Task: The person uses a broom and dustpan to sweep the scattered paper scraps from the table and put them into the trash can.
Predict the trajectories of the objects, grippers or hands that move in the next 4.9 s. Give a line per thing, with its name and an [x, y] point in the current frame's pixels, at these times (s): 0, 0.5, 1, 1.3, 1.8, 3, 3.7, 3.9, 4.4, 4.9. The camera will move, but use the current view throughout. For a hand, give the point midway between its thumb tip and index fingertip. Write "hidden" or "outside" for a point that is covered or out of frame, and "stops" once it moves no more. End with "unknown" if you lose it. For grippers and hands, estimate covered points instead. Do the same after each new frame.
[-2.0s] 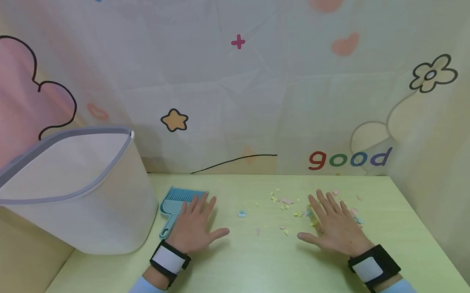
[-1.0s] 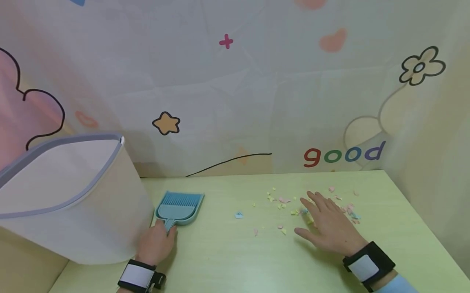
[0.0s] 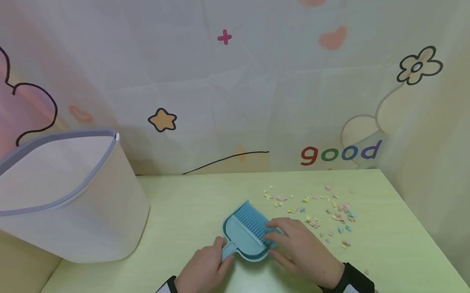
small blue dustpan: [248, 235] [262, 262] [261, 262] [262, 263] [267, 263] [279, 254] [287, 264] [287, 264] [256, 255] [214, 250]
small blue hand brush: [248, 231] [260, 267] [257, 270] [258, 270] [266, 263] [289, 255] [304, 237] [309, 238] [306, 223] [258, 222]
left hand: [234, 247] [253, 272] [242, 270] [242, 271] [241, 269] [244, 274] [260, 269] [262, 268] [235, 262] [198, 259]
right hand: [267, 239] [262, 255] [260, 261] [259, 265] [261, 264] [250, 273] [296, 227] [307, 231] [314, 204] [270, 199]

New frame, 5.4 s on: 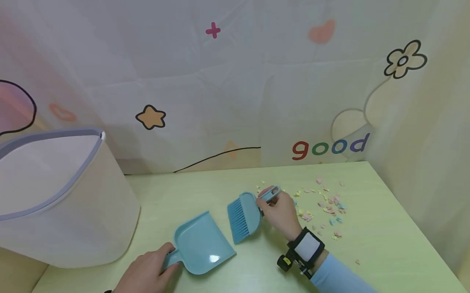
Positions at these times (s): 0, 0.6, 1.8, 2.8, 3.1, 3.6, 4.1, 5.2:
small blue dustpan: [201, 244] [214, 241] [243, 237] stops
small blue hand brush: [246, 215] [286, 211] [284, 190] [286, 205] [276, 201] [266, 210] [276, 208] [275, 212]
colorful paper scraps: [316, 207] [316, 207] [267, 207] [267, 215] [265, 219] [264, 221] [247, 232] [244, 235]
left hand: [186, 254] [198, 248] [226, 246] [226, 244] [226, 245] [227, 247] [229, 244] [225, 248]
right hand: [261, 195] [299, 189] [284, 186] [286, 192] [278, 197] [268, 204] [277, 192] [276, 193]

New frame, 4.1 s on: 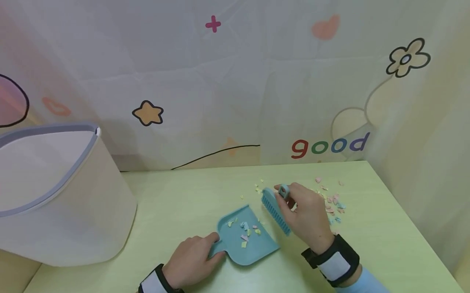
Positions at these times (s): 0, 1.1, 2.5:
small blue dustpan: [245, 237] [243, 238] [229, 219]
small blue hand brush: [275, 208] [274, 211] [296, 219]
colorful paper scraps: [246, 232] [243, 234] [229, 216]
left hand: [227, 243] [223, 247] [211, 229]
right hand: [276, 190] [275, 192] [298, 195]

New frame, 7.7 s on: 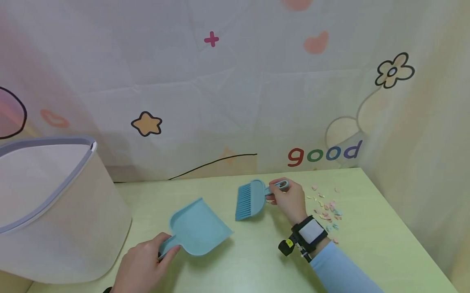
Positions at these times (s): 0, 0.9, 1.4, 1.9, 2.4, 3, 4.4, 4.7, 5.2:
small blue dustpan: [198, 229] [225, 232] [231, 232] [233, 233] [238, 233] [241, 232] stops
small blue hand brush: [254, 199] [270, 176] [264, 197] [260, 202] [291, 200] [282, 202] [261, 208] [260, 218] [272, 209]
colorful paper scraps: [323, 209] [323, 209] [323, 209] [266, 212] [267, 213] [267, 214] [257, 217] [231, 239] [229, 241]
left hand: [184, 239] [209, 237] [217, 239] [217, 246] [220, 242] [223, 240] stops
right hand: [272, 182] [281, 177] [273, 205] [271, 204] [294, 178] [286, 182] [259, 199] [265, 200] [273, 191]

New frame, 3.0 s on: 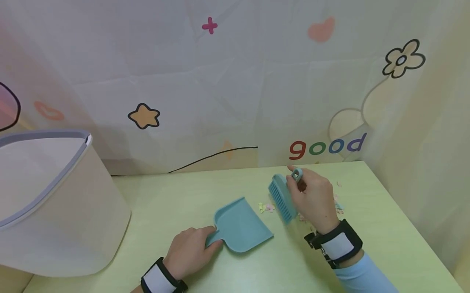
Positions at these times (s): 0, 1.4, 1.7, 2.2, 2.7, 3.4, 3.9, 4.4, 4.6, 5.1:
small blue dustpan: [241, 226] [241, 226] [240, 228] [242, 227] [241, 227] [240, 228] [239, 222] [225, 206] [218, 200] [200, 185]
small blue hand brush: [283, 196] [261, 202] [260, 212] [272, 203] [270, 203] [267, 214] [278, 206] [282, 206] [285, 213] [306, 238]
colorful paper scraps: [267, 208] [258, 211] [231, 233] [229, 235] [229, 236] [229, 236] [225, 230] [212, 214] [206, 209] [188, 196]
left hand: [223, 234] [227, 232] [227, 232] [226, 232] [225, 234] [225, 232] [220, 231] [210, 217] [204, 210] [187, 198]
right hand: [287, 176] [259, 193] [266, 194] [274, 185] [268, 187] [269, 186] [280, 183] [283, 183] [288, 190] [310, 216]

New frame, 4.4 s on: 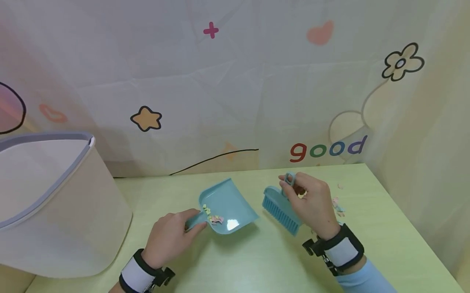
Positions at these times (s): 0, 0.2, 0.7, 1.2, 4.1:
small blue dustpan: [225, 208] [219, 202] [201, 187] [159, 163] [85, 143]
small blue hand brush: [282, 208] [285, 215] [306, 240] [314, 241] [317, 234]
colorful paper scraps: [213, 216] [207, 211] [189, 198] [153, 182] [310, 205]
left hand: [210, 219] [205, 211] [188, 200] [148, 185] [88, 179]
right hand: [283, 185] [289, 192] [310, 218] [315, 214] [322, 208]

